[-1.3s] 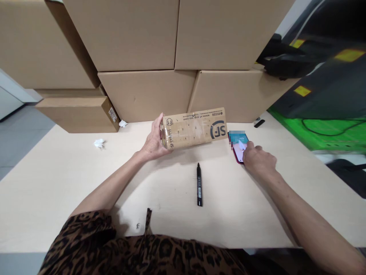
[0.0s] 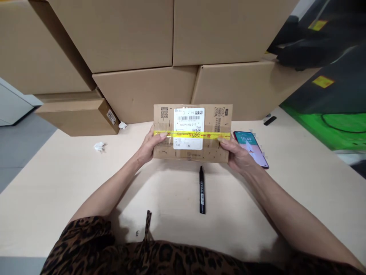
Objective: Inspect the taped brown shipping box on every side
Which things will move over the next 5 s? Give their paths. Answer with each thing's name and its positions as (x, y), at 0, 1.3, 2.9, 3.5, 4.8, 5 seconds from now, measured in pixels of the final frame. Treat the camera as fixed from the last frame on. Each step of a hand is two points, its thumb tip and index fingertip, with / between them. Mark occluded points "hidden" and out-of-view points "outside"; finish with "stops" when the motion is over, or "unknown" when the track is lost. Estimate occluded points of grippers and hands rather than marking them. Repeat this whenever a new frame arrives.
brown SF shipping box with yellow tape: (192, 133) (193, 141) (196, 136) (188, 117) (193, 135) (196, 132)
left hand: (168, 134)/(171, 121) (164, 135)/(171, 123) (152, 114)/(162, 122) (153, 123)/(146, 120) (174, 133)/(159, 127) (161, 123)/(161, 125)
right hand: (215, 139)/(210, 122) (221, 147)/(221, 109) unknown

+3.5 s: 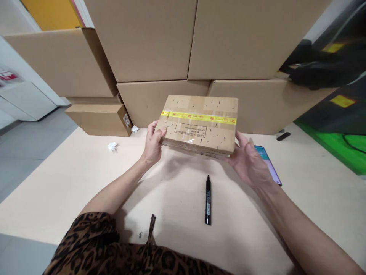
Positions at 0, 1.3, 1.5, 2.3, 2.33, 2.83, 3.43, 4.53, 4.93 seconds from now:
brown SF shipping box with yellow tape: (200, 125) (203, 143) (206, 140) (206, 140) (206, 140) (203, 141) (201, 141) (201, 140) (214, 131)
left hand: (166, 128)/(159, 125) (185, 139)/(171, 132) (174, 128)/(173, 130) (180, 139)/(180, 135) (180, 139)/(180, 135) (182, 138)/(172, 132) (181, 142)/(162, 118) (202, 185)/(208, 153) (187, 157)/(177, 122)
right hand: (240, 141)/(229, 130) (219, 158)/(223, 132) (221, 156)/(224, 133) (223, 156)/(225, 134) (223, 157)/(225, 134) (220, 158)/(223, 134) (217, 157)/(223, 139) (218, 154)/(225, 137) (227, 149)/(233, 132)

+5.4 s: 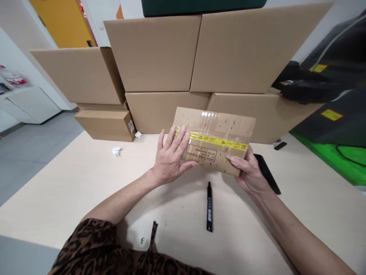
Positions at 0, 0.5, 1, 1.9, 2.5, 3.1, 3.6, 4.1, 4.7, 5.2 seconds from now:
brown SF shipping box with yellow tape: (212, 141) (198, 136) (200, 139) (200, 140) (200, 140) (197, 142) (208, 146) (205, 138) (204, 159) (211, 144)
left hand: (196, 166)/(189, 132) (199, 172)/(195, 137) (199, 177)/(201, 143) (170, 130)/(168, 122) (175, 135)/(171, 127) (181, 139)/(169, 131) (186, 155)/(180, 135) (183, 163)/(170, 119) (192, 175)/(194, 135) (197, 168)/(157, 119)
right hand: (226, 157)/(231, 141) (216, 149)/(221, 134) (216, 152)/(220, 137) (218, 153)/(221, 139) (218, 154)/(220, 138) (216, 155)/(218, 137) (220, 154)/(218, 137) (217, 162)/(234, 121) (204, 181)/(211, 141) (203, 178)/(256, 132)

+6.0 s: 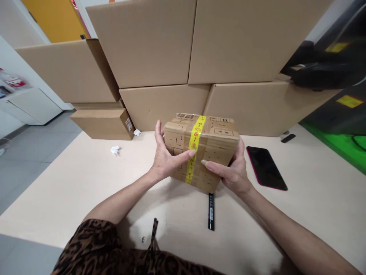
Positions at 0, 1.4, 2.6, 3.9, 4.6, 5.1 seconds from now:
brown SF shipping box with yellow tape: (200, 150) (198, 154) (218, 139) (206, 141) (201, 120) (216, 134)
left hand: (197, 153)/(157, 118) (191, 146)/(170, 128) (189, 149)/(186, 133) (180, 145)/(183, 133) (181, 144)/(177, 125) (183, 163)/(169, 121)
right hand: (203, 164)/(227, 130) (201, 166)/(222, 131) (242, 132)/(228, 130) (239, 134)/(237, 120) (227, 139)/(228, 130) (263, 119)/(239, 122)

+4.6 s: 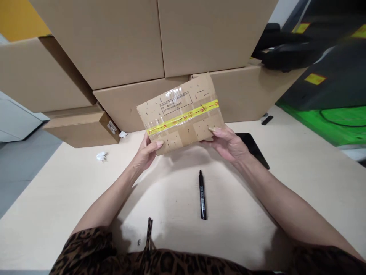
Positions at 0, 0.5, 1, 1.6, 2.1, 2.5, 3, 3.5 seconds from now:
brown SF shipping box with yellow tape: (182, 115) (198, 126) (195, 134) (183, 133) (180, 133) (180, 134) (177, 134) (177, 131)
left hand: (164, 142)/(160, 123) (171, 160)/(151, 120) (165, 157)/(155, 118) (141, 127)/(149, 118) (157, 138)/(141, 113) (157, 140)/(141, 112) (155, 142)/(142, 114) (130, 127)/(141, 121)
right hand: (208, 131)/(209, 122) (238, 107)/(217, 112) (232, 108)/(213, 112) (221, 126)/(207, 116) (216, 128)/(206, 116) (216, 126)/(208, 116) (213, 130)/(208, 119) (215, 131)/(208, 115)

